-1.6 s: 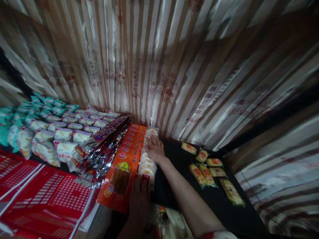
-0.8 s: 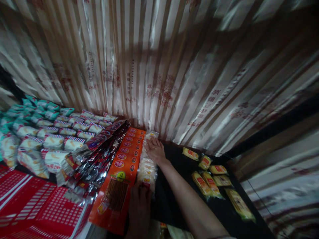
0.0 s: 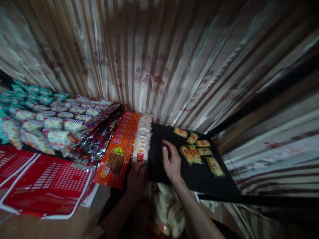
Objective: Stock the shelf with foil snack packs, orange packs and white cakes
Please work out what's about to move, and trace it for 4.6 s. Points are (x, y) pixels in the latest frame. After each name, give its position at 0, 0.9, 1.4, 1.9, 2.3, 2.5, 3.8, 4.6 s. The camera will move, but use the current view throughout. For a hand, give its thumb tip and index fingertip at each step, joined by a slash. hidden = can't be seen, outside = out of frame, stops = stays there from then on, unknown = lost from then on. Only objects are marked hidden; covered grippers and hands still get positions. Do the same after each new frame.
wrapped white cake with red label: hidden hidden (156, 206) (152, 195) (141, 205) (139, 205) (139, 160) (140, 158)
left hand: (144, 171)/(148, 168) (151, 207)/(153, 199) (153, 196)/(154, 196) (147, 201)/(149, 191) (136, 208)/(137, 210) (137, 199)/(139, 198) (138, 167)/(134, 155) (140, 167)/(141, 155)
right hand: (165, 149)/(162, 143) (161, 210)/(155, 202) (164, 206)/(162, 198) unknown

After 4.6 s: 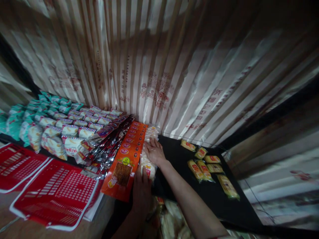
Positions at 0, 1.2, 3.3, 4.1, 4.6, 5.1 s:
wrapped white cake with red label: hidden hidden (176, 207) (167, 138) (163, 136) (164, 136)
left hand: (147, 180)/(148, 168) (161, 227)/(168, 217) unknown
right hand: (144, 147)/(144, 142) (190, 225)/(185, 215) (191, 228)/(184, 213) (172, 139)/(171, 138) (167, 138)/(168, 137) (170, 142)/(170, 139)

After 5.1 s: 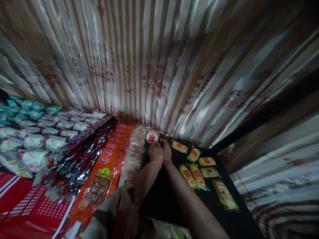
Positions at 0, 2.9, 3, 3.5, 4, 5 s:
wrapped white cake with red label: hidden outside outside (171, 197) (155, 149) (151, 141)
left hand: (158, 145)/(160, 145) outside/(161, 226) outside (167, 198)/(170, 181) (161, 161)/(158, 152) (158, 151)/(156, 144)
right hand: (158, 145)/(159, 141) outside/(182, 221) outside/(179, 221) (174, 197)/(171, 188) (160, 151)/(159, 151) (156, 143)/(157, 141)

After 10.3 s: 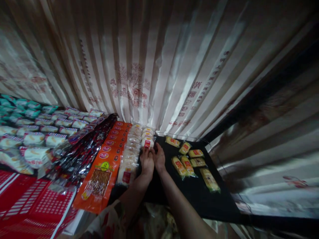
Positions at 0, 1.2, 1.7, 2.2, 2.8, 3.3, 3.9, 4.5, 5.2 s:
wrapped white cake with red label: hidden hidden (147, 232) (155, 226) (163, 205) (162, 191) (150, 155) (148, 148) (147, 146)
right hand: (153, 149)/(155, 144) (155, 219)/(150, 204) (155, 226)/(149, 216) (162, 231)/(157, 216) (168, 212)/(170, 197) (161, 190)/(159, 182) (154, 157)/(152, 156) (151, 151)/(153, 146) (151, 150)/(152, 143)

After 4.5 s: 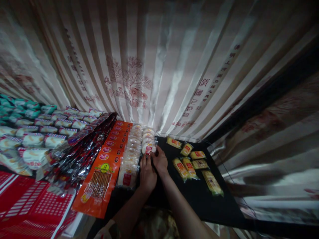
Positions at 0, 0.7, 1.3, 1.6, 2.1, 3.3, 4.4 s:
wrapped white cake with red label: hidden hidden hidden hidden hidden (155, 237) (156, 209)
left hand: (150, 168)/(149, 156) (152, 165)/(149, 155) (153, 174)/(155, 164) (159, 215)/(166, 205) outside (146, 224)/(147, 222) (153, 206)/(147, 210)
right hand: (152, 152)/(154, 146) (152, 151)/(153, 144) (156, 157)/(159, 151) (165, 195)/(162, 184) outside outside/(162, 235) (166, 203)/(165, 197)

